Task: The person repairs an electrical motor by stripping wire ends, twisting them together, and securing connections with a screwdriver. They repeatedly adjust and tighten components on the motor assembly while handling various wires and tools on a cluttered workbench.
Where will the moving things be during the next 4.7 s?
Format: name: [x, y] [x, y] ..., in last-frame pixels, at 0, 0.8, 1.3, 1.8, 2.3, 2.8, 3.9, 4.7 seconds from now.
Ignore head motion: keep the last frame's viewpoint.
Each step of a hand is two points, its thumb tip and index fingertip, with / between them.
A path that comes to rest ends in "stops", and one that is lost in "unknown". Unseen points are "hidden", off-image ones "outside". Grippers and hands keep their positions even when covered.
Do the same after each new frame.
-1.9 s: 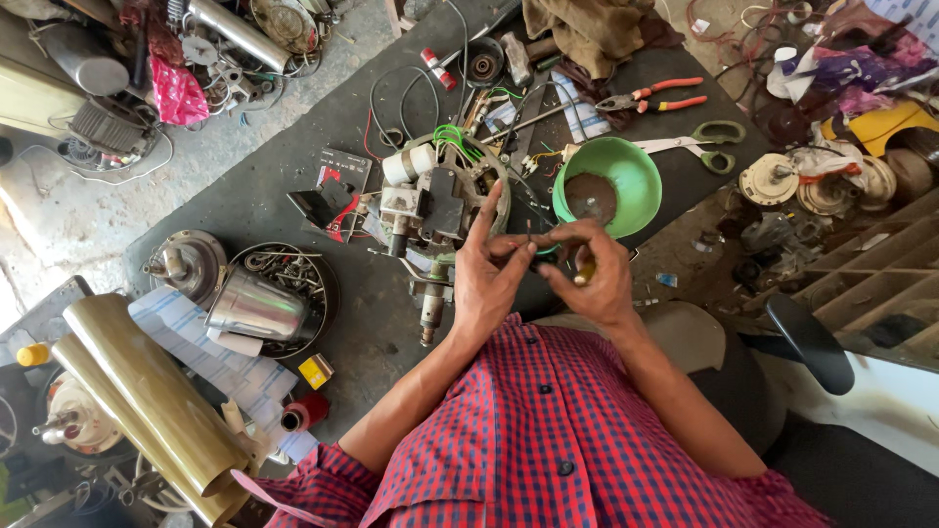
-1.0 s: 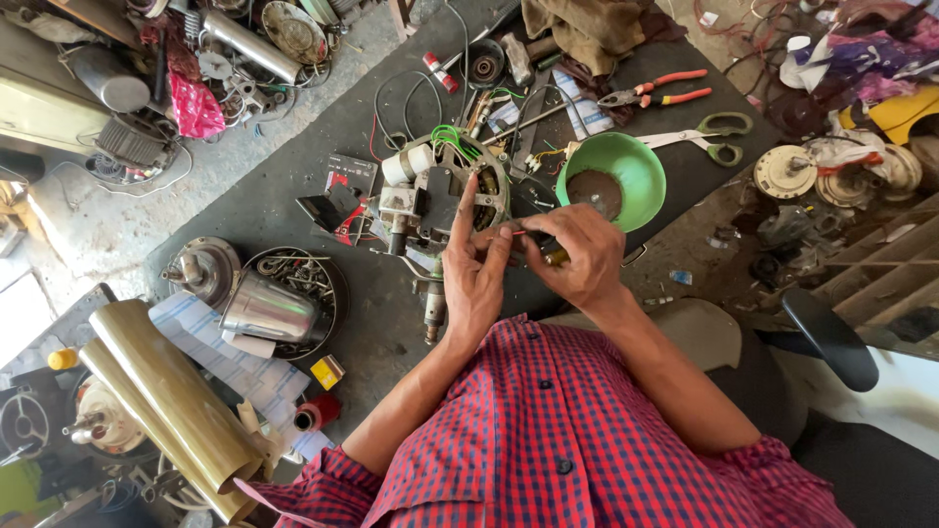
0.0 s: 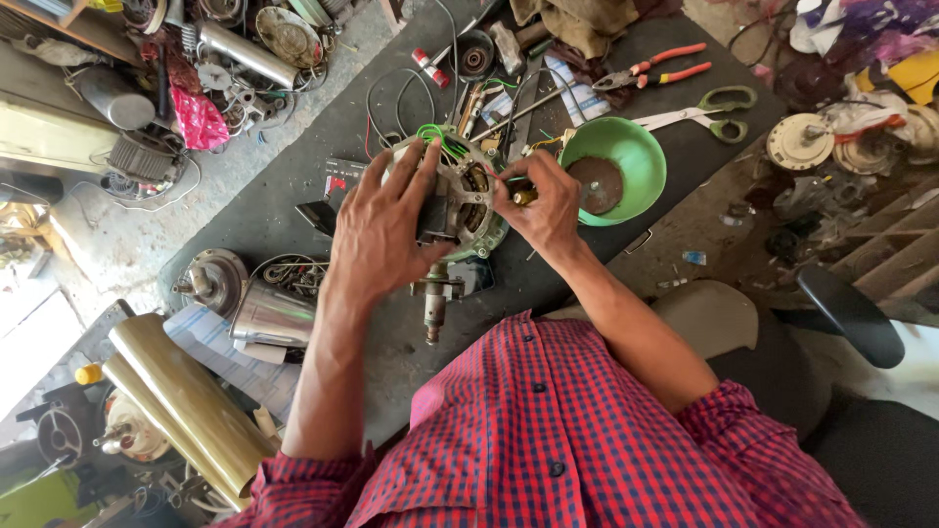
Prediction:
green electric motor assembly: [445, 205] [453, 195] [449, 191] [459, 199] [458, 187] [456, 190] [460, 198] [460, 201]
yellow-handled screwdriver: [521, 197] [507, 170] [496, 151] [500, 138] [502, 137] [503, 133] [507, 134] [513, 160]
left hand: [447, 254]/[433, 137] [436, 222]/[416, 92] [428, 208]/[403, 78] [460, 206]/[441, 63] [445, 197]/[418, 63] [446, 196]/[419, 65] [452, 200]/[428, 77] [458, 224]/[432, 103]
right hand: [499, 181]/[510, 177] [489, 156]/[503, 153] [478, 142]/[497, 136] [479, 129]/[496, 129] [481, 129]/[502, 127] [482, 127]/[504, 122] [488, 136]/[506, 132] [491, 153]/[510, 153]

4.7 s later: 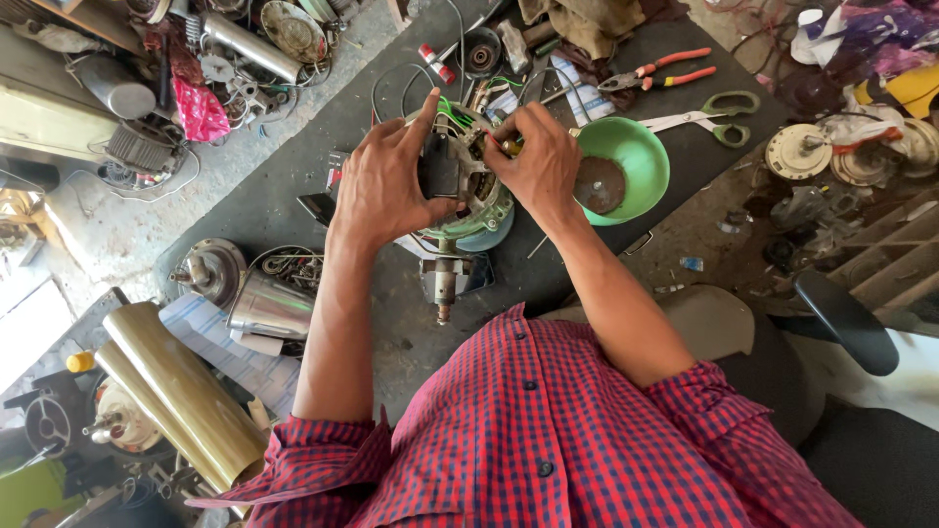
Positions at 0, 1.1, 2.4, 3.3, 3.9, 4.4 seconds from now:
yellow-handled screwdriver: [509, 147] [595, 168] [512, 115] [492, 134] [500, 130] [605, 254]
left hand: [452, 208]/[429, 83] [462, 220]/[438, 101] [473, 235]/[426, 122] stops
right hand: [487, 139]/[506, 139] [573, 173]/[575, 163] [497, 135]/[499, 89] [497, 149]/[464, 131] [498, 143]/[479, 119] [606, 254]/[582, 258]

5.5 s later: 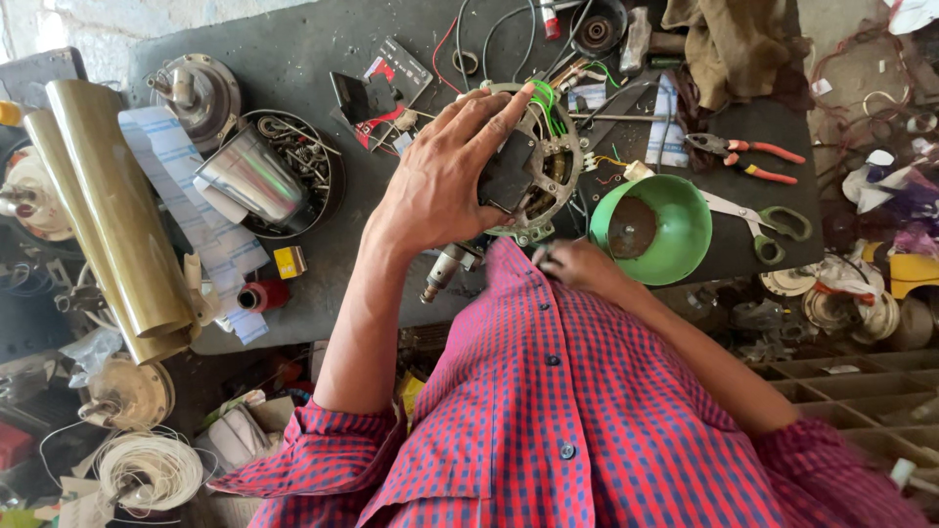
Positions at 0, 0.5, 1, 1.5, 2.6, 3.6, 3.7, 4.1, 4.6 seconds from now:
green electric motor assembly: [521, 167] [500, 172] stops
short red and green wire piece: hidden [565, 253] [559, 238] [551, 254] [532, 269] [567, 274] stops
left hand: [505, 220]/[526, 82] [518, 240]/[512, 172] [563, 253]/[566, 207] [547, 259]/[568, 263] [541, 249]/[547, 292] [555, 275]/[554, 268] stops
right hand: [550, 269]/[544, 268] [585, 278]/[577, 272] [556, 275]/[557, 271] [582, 233]/[573, 205] [592, 250]/[595, 222] [585, 262]/[581, 270] [588, 259]/[585, 259] [581, 263]/[584, 257] [590, 257]/[601, 241]

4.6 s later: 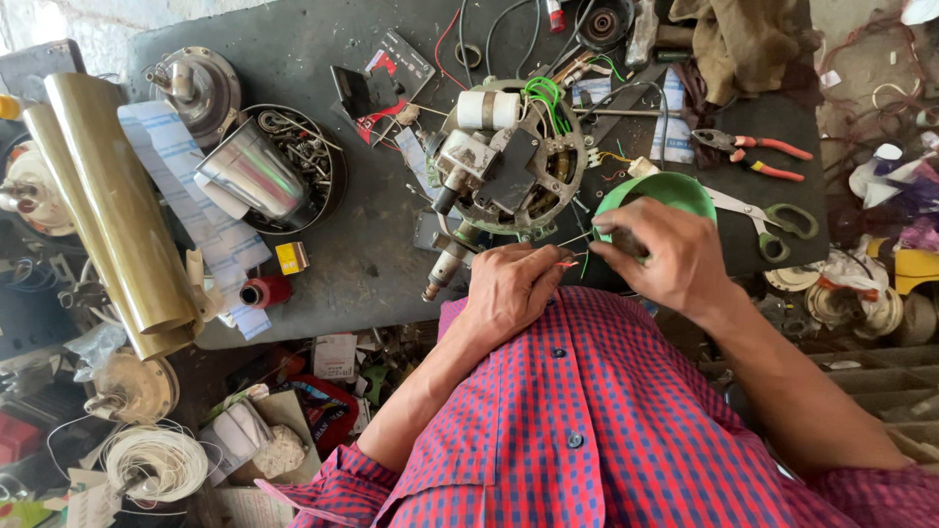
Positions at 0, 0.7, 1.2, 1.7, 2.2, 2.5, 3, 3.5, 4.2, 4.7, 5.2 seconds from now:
short red and green wire piece: [569, 264] [566, 262] [566, 261] [562, 256] [559, 255] [564, 258] [563, 257] [565, 258] [556, 250] [561, 251] [572, 249]
left hand: [560, 268]/[561, 258] [561, 265]/[559, 259] [558, 266]/[558, 257] [559, 262]/[556, 256] [558, 259]/[558, 253] [562, 263]/[557, 263] [562, 263]/[555, 264] [570, 260]/[578, 267] [561, 252]/[570, 266] [558, 249]/[569, 262] [558, 232]/[578, 192]
right hand: [595, 249]/[606, 233] [600, 249]/[592, 238] [582, 252]/[587, 242] [584, 255]/[588, 235] [580, 242]/[581, 232] [579, 237]/[582, 229] [574, 242]/[582, 234] [589, 242]/[577, 243] [570, 239]/[567, 244] [570, 231]/[568, 237] [562, 262]/[579, 231]

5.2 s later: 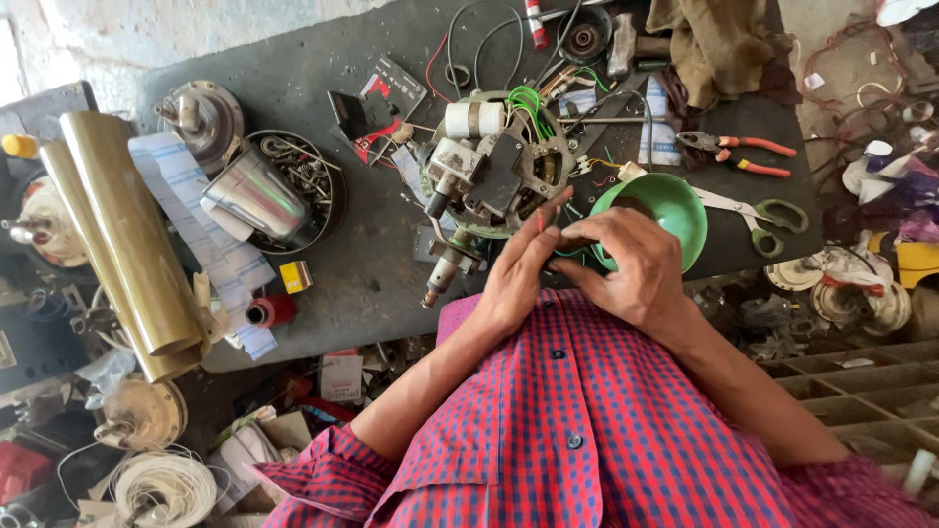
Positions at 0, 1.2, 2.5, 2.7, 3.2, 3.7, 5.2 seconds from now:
green electric motor assembly: [497, 170] [497, 170] [488, 152] [490, 153] [501, 159] [508, 163] [511, 164]
short red and green wire piece: [565, 249] [585, 227] [559, 129] [550, 136] [547, 128] hidden hidden
left hand: [551, 233]/[568, 195] [577, 221]/[540, 141] [500, 141]/[504, 64] [501, 140]/[504, 66] [499, 139]/[505, 61] [499, 134]/[510, 56] [499, 134]/[511, 54]
right hand: [555, 262]/[570, 231] [585, 228]/[592, 199] [555, 140]/[565, 128] [550, 136]/[565, 135] [546, 134]/[562, 134] [542, 128]/[560, 129] [533, 131]/[552, 130]

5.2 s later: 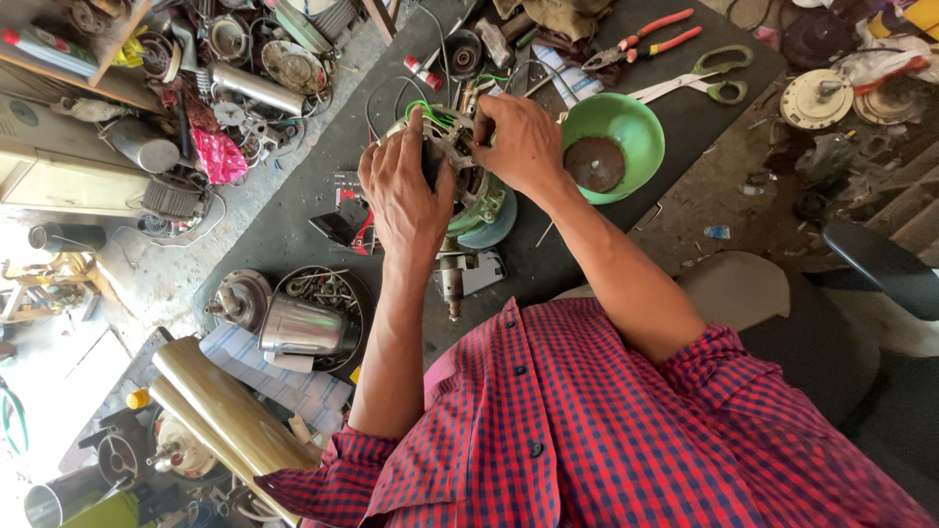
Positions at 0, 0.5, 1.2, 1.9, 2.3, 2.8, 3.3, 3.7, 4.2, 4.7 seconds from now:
green electric motor assembly: [458, 176] [456, 175] [455, 176] [454, 175] [458, 176] [446, 182] [446, 189] [441, 188] [444, 192] [448, 192]
left hand: [443, 164]/[411, 105] [443, 165]/[409, 105] [443, 164]/[408, 107] [444, 162]/[408, 105] [463, 191]/[424, 104] [445, 197]/[396, 88] [444, 196]/[395, 84] [431, 188]/[389, 80] [432, 186]/[386, 76] [444, 186]/[400, 77]
right hand: [476, 148]/[487, 137] [479, 149]/[490, 138] [477, 146]/[485, 130] [476, 143]/[492, 135] [475, 145]/[491, 134] [478, 149]/[500, 140] [491, 153]/[509, 143] [486, 147]/[509, 133] [472, 135]/[484, 124] [474, 139]/[484, 125]

